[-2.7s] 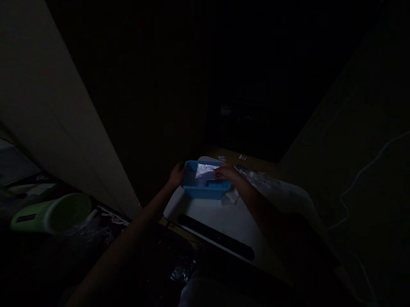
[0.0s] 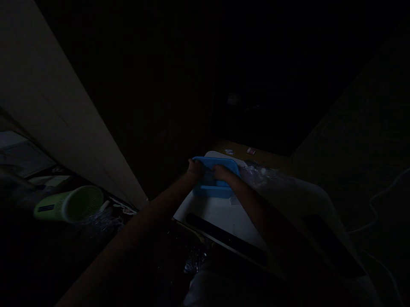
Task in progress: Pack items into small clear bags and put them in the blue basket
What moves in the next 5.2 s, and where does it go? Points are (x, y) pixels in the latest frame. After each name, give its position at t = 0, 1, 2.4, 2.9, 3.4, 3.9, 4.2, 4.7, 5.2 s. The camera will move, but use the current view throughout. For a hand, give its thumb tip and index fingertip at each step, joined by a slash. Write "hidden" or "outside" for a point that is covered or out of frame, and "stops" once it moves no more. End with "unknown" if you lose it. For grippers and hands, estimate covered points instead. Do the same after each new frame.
thin clear plastic bag: hidden (270, 197) (270, 205) (271, 207) (272, 209) (271, 208) (272, 208) (268, 205) (271, 208)
left hand: (203, 174)/(204, 174) (268, 203)/(273, 203) (265, 202)/(269, 199) (263, 196)/(266, 191) (271, 204)/(266, 190) (265, 198)/(266, 201) (264, 194)/(263, 197) (252, 195)/(257, 186) (256, 195)/(258, 191)
right hand: (213, 178)/(210, 175) (278, 212)/(273, 201) (276, 206)/(272, 204) (279, 205)/(274, 205) (277, 206)/(271, 204) (279, 205)/(275, 206) (282, 204)/(276, 205) (283, 205)/(278, 203) (289, 204)/(284, 211)

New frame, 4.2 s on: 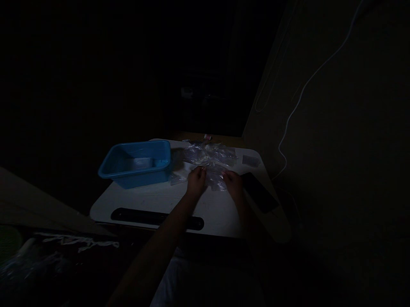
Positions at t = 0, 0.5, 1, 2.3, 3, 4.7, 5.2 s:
left hand: (205, 169)/(207, 172) (199, 174)/(201, 163) (201, 172)/(203, 168) (201, 167)/(202, 175) (198, 166)/(200, 173) unknown
right hand: (223, 173)/(221, 176) (225, 174)/(222, 174) (227, 172)/(226, 179) (228, 169)/(228, 181) (227, 173)/(225, 175) (231, 173)/(229, 178) (228, 175)/(226, 171)

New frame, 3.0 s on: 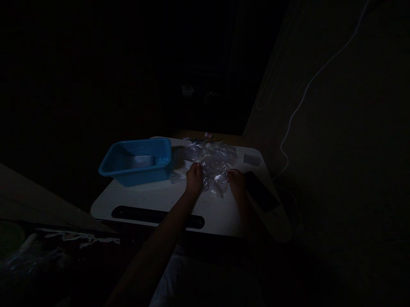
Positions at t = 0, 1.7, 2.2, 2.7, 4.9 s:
thin clear plastic bag: (215, 179) (214, 177) (215, 185) (215, 185) (222, 191)
right hand: (228, 171)/(226, 174) (231, 172)/(230, 177) (229, 173)/(227, 170) (228, 171)/(224, 173) (243, 180)/(245, 172)

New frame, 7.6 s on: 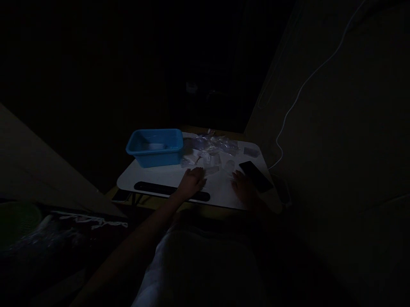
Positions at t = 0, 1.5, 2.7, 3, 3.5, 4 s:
left hand: (204, 180)/(205, 171) (206, 184)/(210, 176) (206, 186)/(208, 178) stops
right hand: (232, 182)/(231, 175) (227, 182)/(221, 175) (223, 183)/(219, 176) (223, 183)/(219, 176) (224, 186)/(216, 176) (222, 186)/(216, 173)

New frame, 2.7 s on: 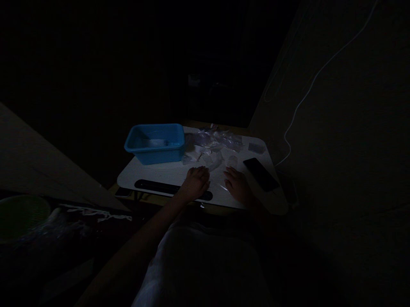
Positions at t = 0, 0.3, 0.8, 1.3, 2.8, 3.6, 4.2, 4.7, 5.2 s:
left hand: (208, 183)/(210, 175) (210, 184)/(212, 177) (208, 183)/(211, 177) (211, 185)/(213, 176) (204, 184)/(205, 176) (207, 185)/(210, 179) (205, 183)/(205, 182) (205, 182)/(202, 181) (211, 183)/(210, 172)
right hand: (226, 180)/(222, 173) (226, 180)/(222, 174) (227, 183)/(219, 173) (225, 183)/(219, 170) (224, 186)/(217, 176) (226, 177)/(220, 170) (212, 177)/(205, 169) (214, 176)/(208, 170) (215, 178)/(212, 169)

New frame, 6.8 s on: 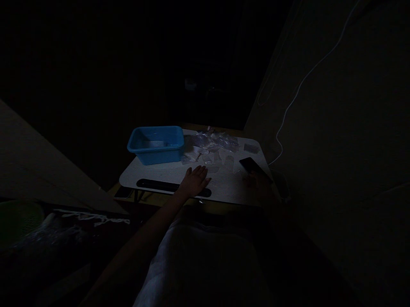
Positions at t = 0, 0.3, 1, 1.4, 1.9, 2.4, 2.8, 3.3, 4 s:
left hand: (209, 179)/(208, 170) (209, 180)/(209, 171) (209, 181)/(209, 172) (211, 188)/(214, 176) (216, 192)/(221, 180) (215, 192)/(219, 180) unknown
right hand: (246, 176)/(243, 173) (244, 176)/(240, 176) (229, 183)/(230, 165) (227, 185)/(224, 167) (225, 186)/(221, 168) (236, 180)/(237, 164) (241, 179)/(244, 164) (247, 179)/(249, 169) (241, 181)/(238, 172)

